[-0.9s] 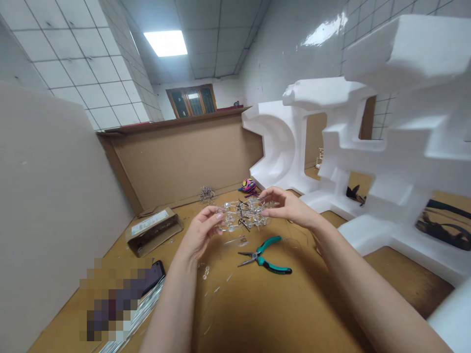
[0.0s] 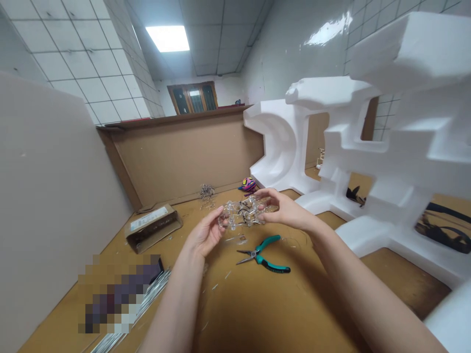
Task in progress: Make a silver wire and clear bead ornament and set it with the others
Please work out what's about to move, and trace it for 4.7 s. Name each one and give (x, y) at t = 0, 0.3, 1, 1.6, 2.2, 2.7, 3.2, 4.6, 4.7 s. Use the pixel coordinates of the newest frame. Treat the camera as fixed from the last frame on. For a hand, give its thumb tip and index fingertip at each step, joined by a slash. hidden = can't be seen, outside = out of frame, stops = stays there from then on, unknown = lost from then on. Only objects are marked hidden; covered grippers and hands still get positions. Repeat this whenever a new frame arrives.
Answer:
left hand: (224, 209)/(224, 210) (224, 211)/(222, 204) (223, 209)/(220, 210) (237, 212)/(235, 215) (221, 209)/(218, 213) (236, 216)/(235, 217) (237, 221)/(236, 217) (219, 217)/(216, 205) (219, 216)/(215, 202)
right hand: (259, 220)/(254, 197) (264, 215)/(260, 200) (263, 211)/(264, 202) (253, 216)/(256, 208) (264, 207)/(267, 200) (255, 218)/(258, 211) (260, 214)/(266, 208) (268, 213)/(273, 208) (267, 213)/(273, 208)

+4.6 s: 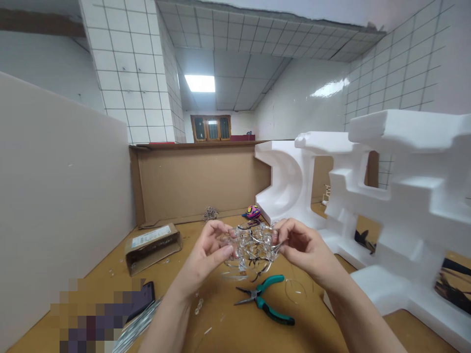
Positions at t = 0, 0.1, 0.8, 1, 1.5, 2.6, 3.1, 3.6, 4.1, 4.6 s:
silver wire and clear bead ornament: (254, 248) (254, 248) (260, 251) (261, 250) (262, 251) (254, 255) (254, 253) (257, 252) (260, 242) (263, 244)
left hand: (231, 247)/(229, 234) (231, 245)/(228, 230) (246, 272)/(250, 231) (249, 267)/(251, 232) (240, 249)/(241, 229) (227, 236)/(247, 235) (212, 230)/(236, 235) (236, 253)/(240, 229) (230, 244)/(235, 217) (241, 252)/(238, 217)
right hand: (278, 249)/(283, 245) (278, 248)/(283, 244) (279, 249)/(284, 244) (284, 246)/(289, 240) (290, 242)/(294, 236) (283, 248)/(286, 244) (281, 246)/(286, 241) (285, 241)/(290, 235) (289, 237)/(292, 231) (291, 238)/(295, 233)

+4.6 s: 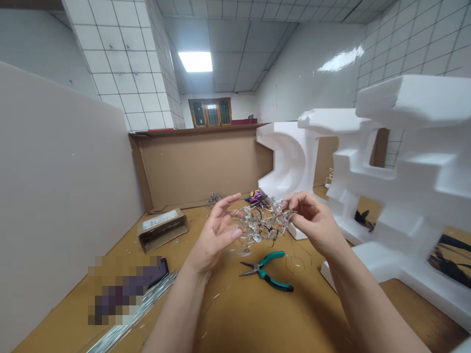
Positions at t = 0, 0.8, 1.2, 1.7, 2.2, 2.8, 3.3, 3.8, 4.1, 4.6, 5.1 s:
left hand: (242, 229)/(238, 198) (247, 236)/(241, 199) (242, 239)/(244, 205) (247, 237)/(245, 201) (251, 236)/(250, 206) (253, 233)/(245, 201) (253, 227)/(239, 198) (254, 229)/(246, 201) (247, 229)/(245, 213) (238, 221)/(235, 218) (238, 219)/(235, 217)
right hand: (289, 216)/(293, 211) (291, 215)/(296, 210) (290, 216)/(296, 211) (290, 215)/(295, 209) (290, 214)/(295, 207) (292, 213)/(296, 204) (290, 212)/(295, 204) (291, 214)/(295, 205) (288, 213)/(292, 207) (285, 220)/(286, 211) (283, 222)/(283, 212)

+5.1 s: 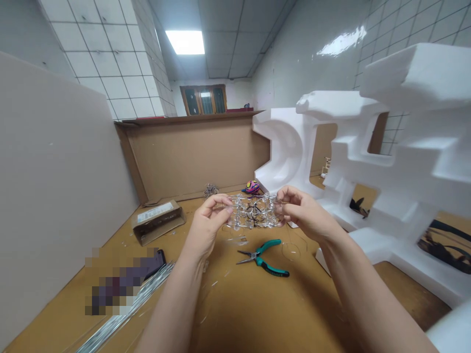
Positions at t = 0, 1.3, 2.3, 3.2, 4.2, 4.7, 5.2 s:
silver wire and clear bead ornament: (254, 212) (256, 211) (266, 205) (255, 219) (268, 209) (276, 207) (274, 203)
left hand: (234, 209)/(231, 207) (234, 211)/(232, 209) (254, 213)/(254, 203) (274, 237)/(243, 190) (258, 218)/(240, 192) (266, 223)/(260, 210) (259, 213)/(263, 218)
right hand: (280, 210)/(280, 201) (279, 190)/(276, 185) (254, 208)/(257, 203) (250, 231)/(249, 225) (256, 211)/(254, 214) (268, 196)/(260, 197) (264, 200)/(252, 196)

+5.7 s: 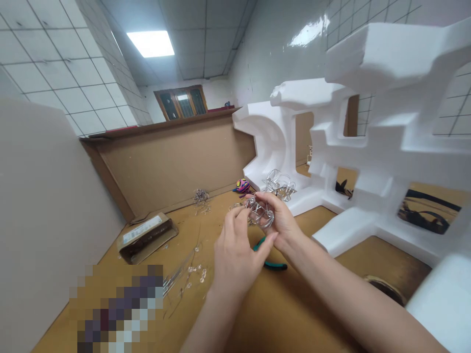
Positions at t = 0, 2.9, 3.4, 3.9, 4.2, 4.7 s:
silver wire and clear bead ornament: (268, 201) (248, 335) (218, 293) (234, 271) (237, 265) (235, 268)
left hand: (268, 232)/(254, 209) (232, 284)/(238, 293) (195, 278)/(203, 278) (217, 275)/(220, 261) (222, 284)/(221, 260) (217, 282)/(216, 272)
right hand: (258, 193)/(257, 194) (231, 338)/(231, 340) (235, 302)/(233, 269) (246, 265)/(244, 252) (251, 251)/(249, 244) (253, 264)/(247, 244)

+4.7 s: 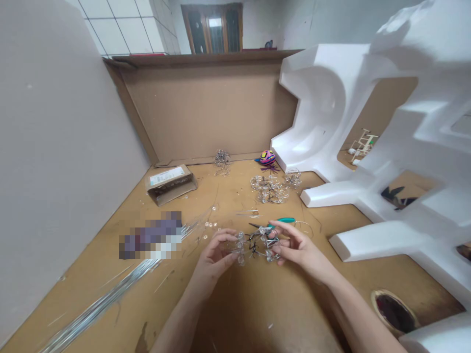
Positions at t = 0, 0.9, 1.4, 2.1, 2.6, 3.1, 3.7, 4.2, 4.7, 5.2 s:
silver wire and clear bead ornament: (255, 245) (256, 242) (255, 244) (255, 245) (250, 243) (248, 242) (249, 254) (261, 249) (269, 254) (265, 257)
left hand: (237, 253)/(236, 242) (236, 251)/(233, 237) (233, 245)/(230, 243) (234, 245)/(231, 243) (229, 242)/(226, 241) (228, 240)/(224, 240) (241, 264)/(240, 240) (258, 269)/(264, 253) (252, 271)/(265, 254) (240, 273)/(248, 255)
right hand: (276, 249)/(270, 225) (280, 260)/(273, 231) (278, 249)/(274, 235) (275, 249)/(273, 237) (274, 246)/(272, 234) (273, 248)/(268, 228) (250, 268)/(248, 263) (250, 252)/(252, 247) (252, 268)/(243, 241) (254, 253)/(249, 251)

